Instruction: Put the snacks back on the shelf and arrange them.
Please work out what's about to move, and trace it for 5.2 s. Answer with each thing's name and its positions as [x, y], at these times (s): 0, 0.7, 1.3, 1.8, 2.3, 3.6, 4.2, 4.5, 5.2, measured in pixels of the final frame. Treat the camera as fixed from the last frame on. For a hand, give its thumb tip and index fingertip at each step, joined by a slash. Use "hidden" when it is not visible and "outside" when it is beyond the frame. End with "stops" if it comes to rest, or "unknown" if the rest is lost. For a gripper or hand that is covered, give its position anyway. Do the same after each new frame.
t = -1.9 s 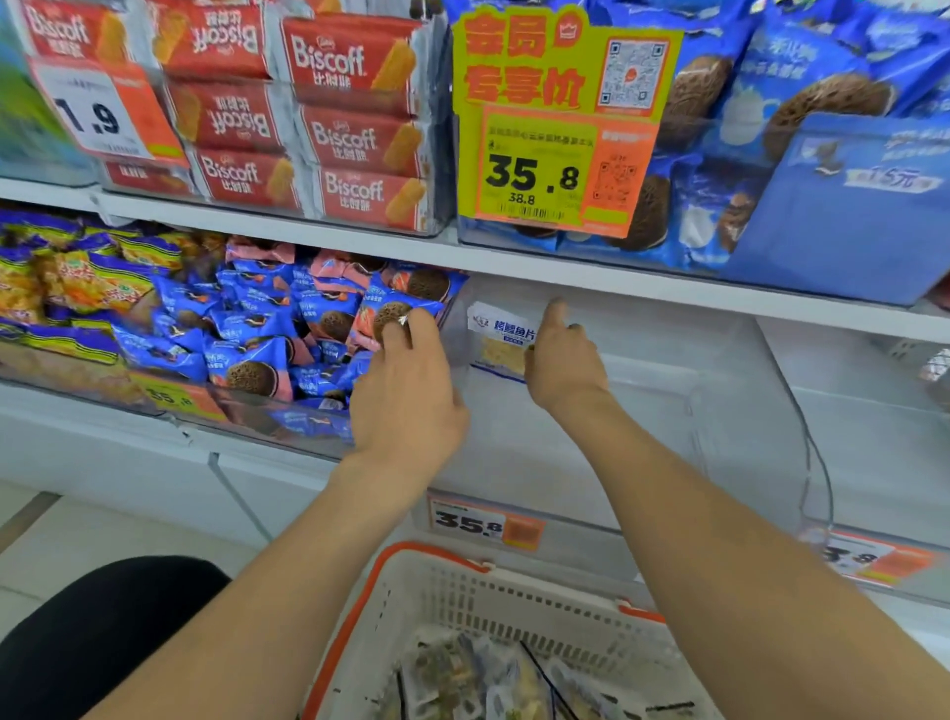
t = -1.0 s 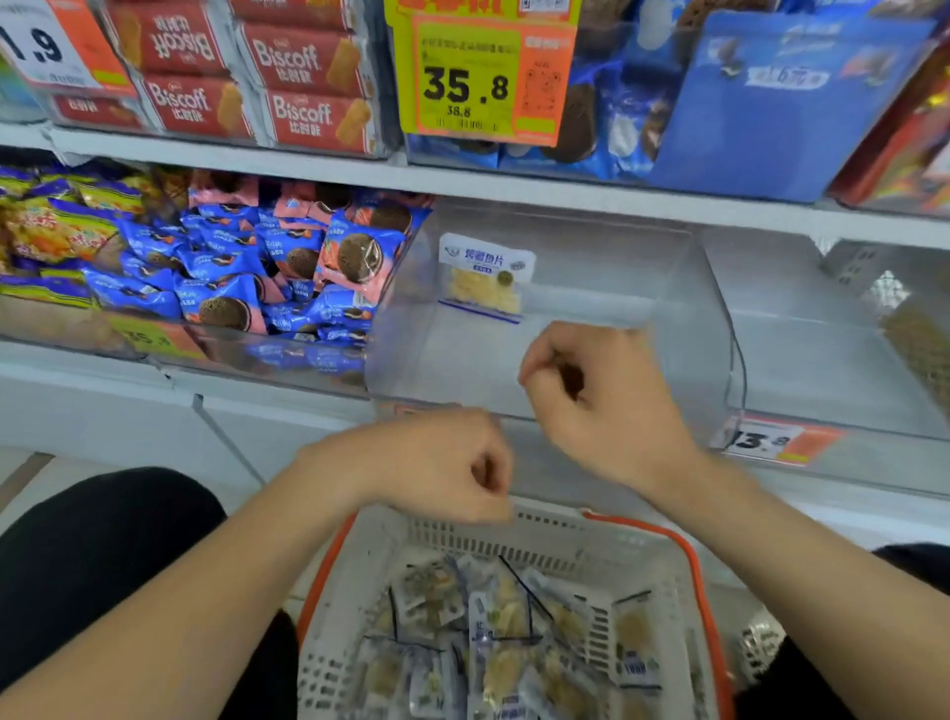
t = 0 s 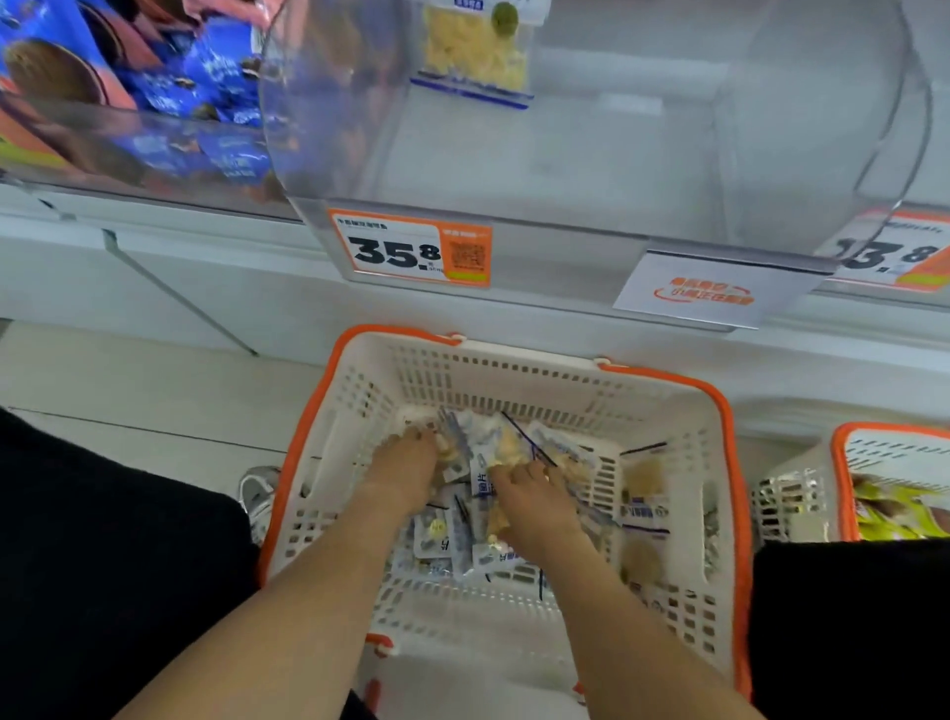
small bunch of cod fillet snack packets: [487, 453] [496, 429] [504, 422] [500, 19] [460, 29] [469, 47] stops
left hand: [429, 480]/[423, 443] [458, 375]/[459, 390] [475, 437]/[499, 383] outside [361, 80]/outside [499, 435]/[493, 440] [474, 478]/[490, 452] [488, 498]/[483, 445] [529, 417]/[532, 418]
right hand: [512, 523]/[500, 476] [544, 422]/[543, 417] [497, 433]/[596, 419] outside [492, 24]/outside [573, 411]/[564, 419] [586, 520]/[579, 514] [574, 535]/[566, 500] [572, 435]/[568, 436]

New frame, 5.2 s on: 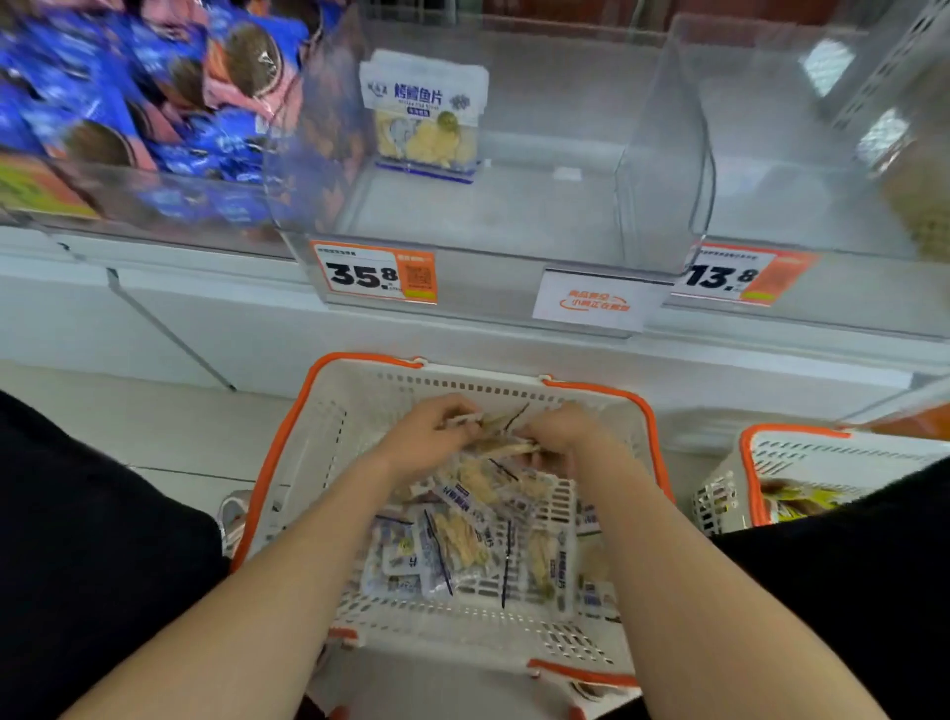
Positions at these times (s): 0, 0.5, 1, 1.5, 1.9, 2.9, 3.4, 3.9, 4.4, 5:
small bunch of cod fillet snack packets: [490, 442] [461, 423] [400, 257] [423, 131] [433, 135] [412, 131] [418, 159] stops
small bunch of cod fillet snack packets: hidden hidden hidden hidden hidden hidden hidden hidden [526, 472] [474, 468]
left hand: [480, 422]/[484, 425] [434, 417]/[442, 398] [401, 207]/[427, 189] [371, 135]/outside [301, 138]/[267, 55] [398, 194]/[397, 200] [465, 463]/[463, 463] [441, 496]/[479, 459] [473, 512]/[468, 475] [430, 436]/[447, 440]
right hand: [522, 441]/[518, 442] [509, 419]/[506, 443] [420, 244]/[451, 205] [430, 153]/[446, 33] [457, 136]/[451, 84] [449, 109]/[470, 91] [572, 467]/[552, 458] [590, 508]/[576, 479] [573, 485]/[561, 469] [509, 470]/[510, 438]

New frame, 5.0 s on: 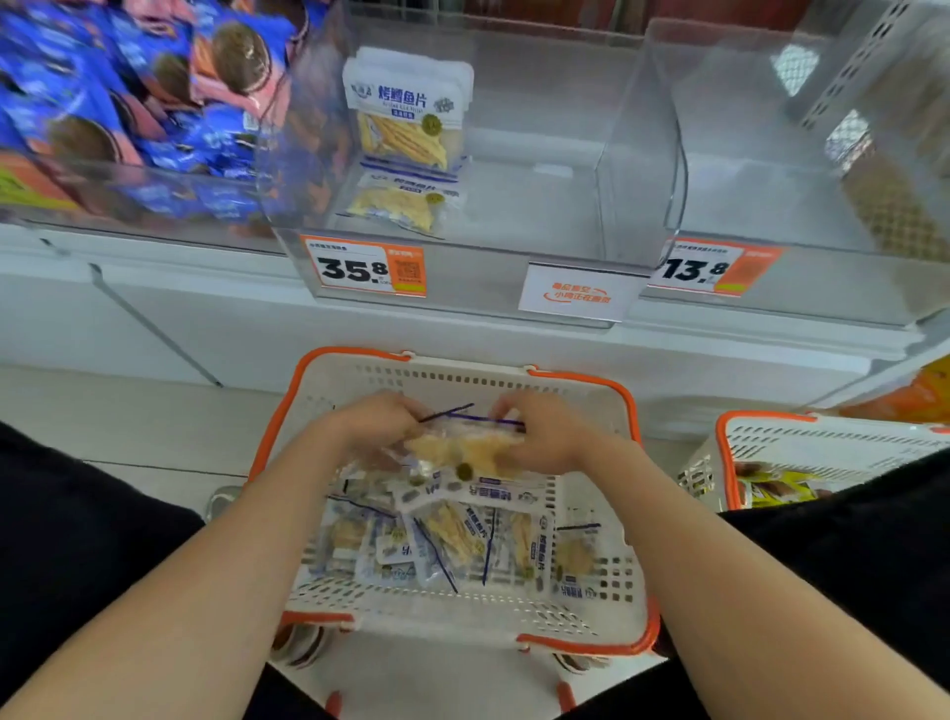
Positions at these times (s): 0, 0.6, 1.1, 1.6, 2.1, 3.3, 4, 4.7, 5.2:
small bunch of cod fillet snack packets: [463, 457] [402, 398] [430, 138] [451, 152] [471, 236] [401, 144] [402, 129] [424, 133] [430, 141]
left hand: [420, 427]/[437, 431] [427, 345]/[434, 332] [411, 156]/[415, 104] [456, 122]/[438, 123] [397, 202]/[402, 172] [396, 193]/[394, 158] [424, 194]/[406, 145] [366, 151]/[393, 59] [375, 147]/[392, 63]
right hand: [497, 458]/[497, 428] [433, 397]/[493, 389] [447, 160]/[548, 19] [468, 143]/[462, 111] [491, 222]/[502, 223] [403, 143]/[457, 104] [427, 164]/[478, 120] [421, 164]/[466, 141] [434, 173]/[444, 160]

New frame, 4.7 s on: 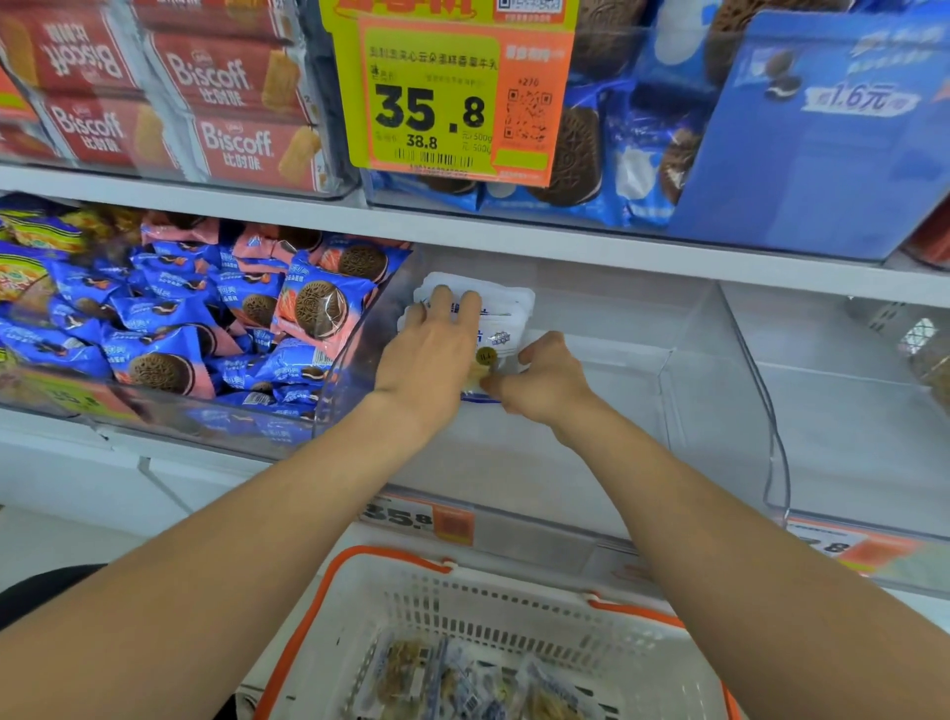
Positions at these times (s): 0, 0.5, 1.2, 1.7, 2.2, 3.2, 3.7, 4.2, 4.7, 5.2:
small bunch of cod fillet snack packets: [482, 349] [488, 356] [463, 351] stops
small bunch of cod fillet snack packets: hidden hidden hidden hidden hidden outside outside outside outside [437, 666]
left hand: [425, 371]/[459, 295] [434, 364]/[458, 294] [507, 525]/[495, 525] outside outside/[491, 717] outside/[496, 673] outside/[486, 696] [442, 719]/[458, 680] [420, 719]/[423, 675] [417, 675]/[418, 658]
right hand: [479, 382]/[523, 357] [491, 392]/[502, 380] [565, 526]/[533, 541] outside outside outside/[570, 696] outside outside outside [572, 666]/[577, 661]

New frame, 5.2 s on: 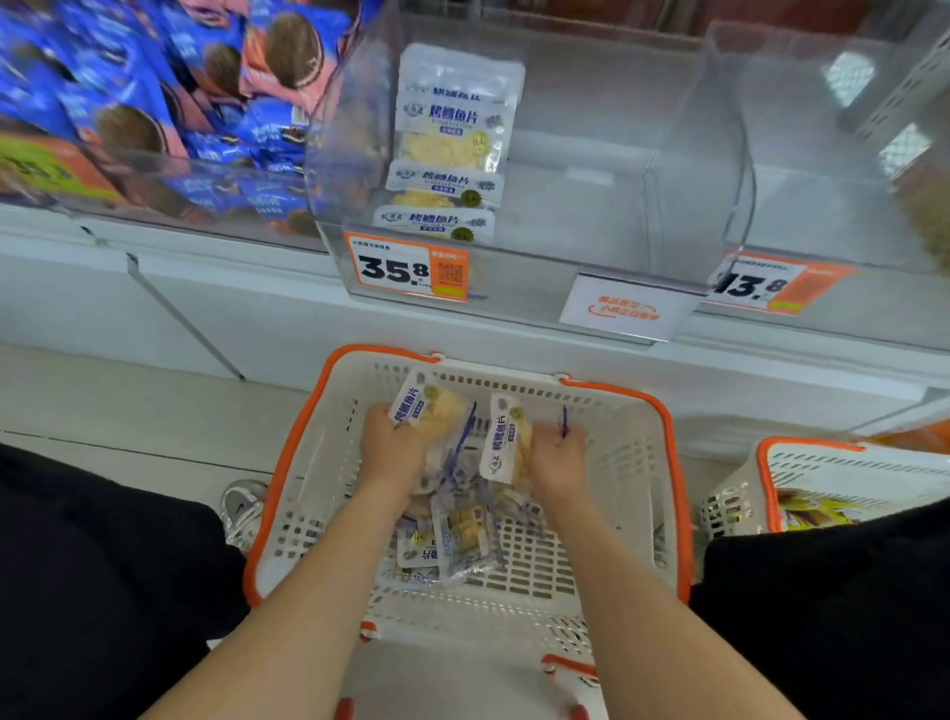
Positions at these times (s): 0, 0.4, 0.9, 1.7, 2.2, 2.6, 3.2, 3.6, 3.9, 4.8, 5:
small bunch of cod fillet snack packets: [433, 420] [454, 419] [470, 335] [467, 245] [470, 200] [465, 192] [473, 183] [479, 183] [480, 183] [473, 179] [469, 187]
left hand: [417, 427]/[417, 414] [451, 398]/[457, 389] [451, 329]/[498, 264] [430, 218]/[441, 157] [424, 184]/[426, 81] [433, 166]/[437, 27] [419, 96]/[449, 45] [454, 183]/[455, 59] [430, 165]/[469, 42] [417, 165]/[470, 52] [415, 158]/[464, 59]
right hand: [545, 426]/[550, 428] [482, 412]/[496, 442] [488, 339]/[510, 320] [453, 238]/[469, 222] [444, 179]/[494, 88] [451, 194]/[512, 39] [457, 177]/[523, 77] [445, 175]/[508, 138] [486, 177]/[478, 167] [471, 182]/[491, 155] [485, 180]/[504, 160]

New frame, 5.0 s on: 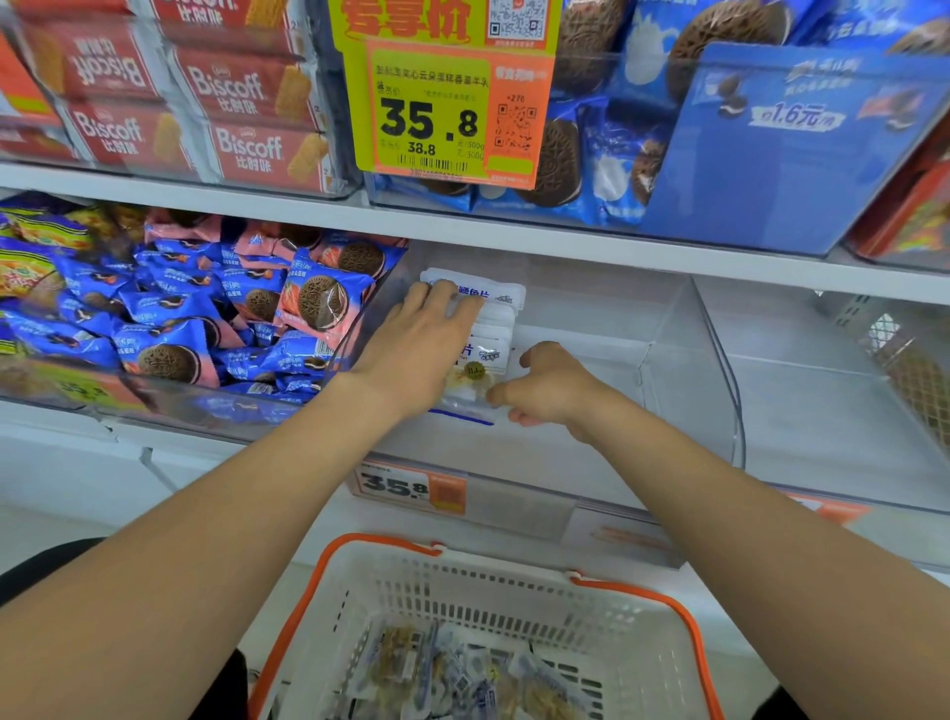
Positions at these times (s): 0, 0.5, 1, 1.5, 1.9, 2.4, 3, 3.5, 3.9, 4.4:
small bunch of cod fillet snack packets: [475, 371] [446, 358] stops
small bunch of cod fillet snack packets: hidden outside outside [430, 706] [455, 678] outside [482, 718] [409, 677] [416, 672] [443, 695]
white cod fillet snack packet: [546, 690] [546, 690] [546, 690] [546, 690] [520, 698] [504, 686] [492, 677] hidden hidden hidden
white cod fillet snack packet: outside outside outside outside outside outside outside outside outside [539, 718]
left hand: [424, 371]/[470, 295] [502, 508]/[504, 507] [423, 661]/[453, 658] outside/[411, 638] [454, 683]/[454, 657] [449, 641]/[443, 643] [480, 692]/[481, 664] [408, 662]/[406, 637] [414, 657]/[406, 619] [429, 659]/[439, 622]
right hand: [489, 397]/[506, 380] [544, 552]/[524, 558] [548, 677]/[542, 663] outside/[531, 675] [534, 667]/[542, 695] [524, 697]/[526, 642] [497, 660]/[508, 621] outside/[494, 673] outside/[540, 707] [551, 671]/[588, 651]

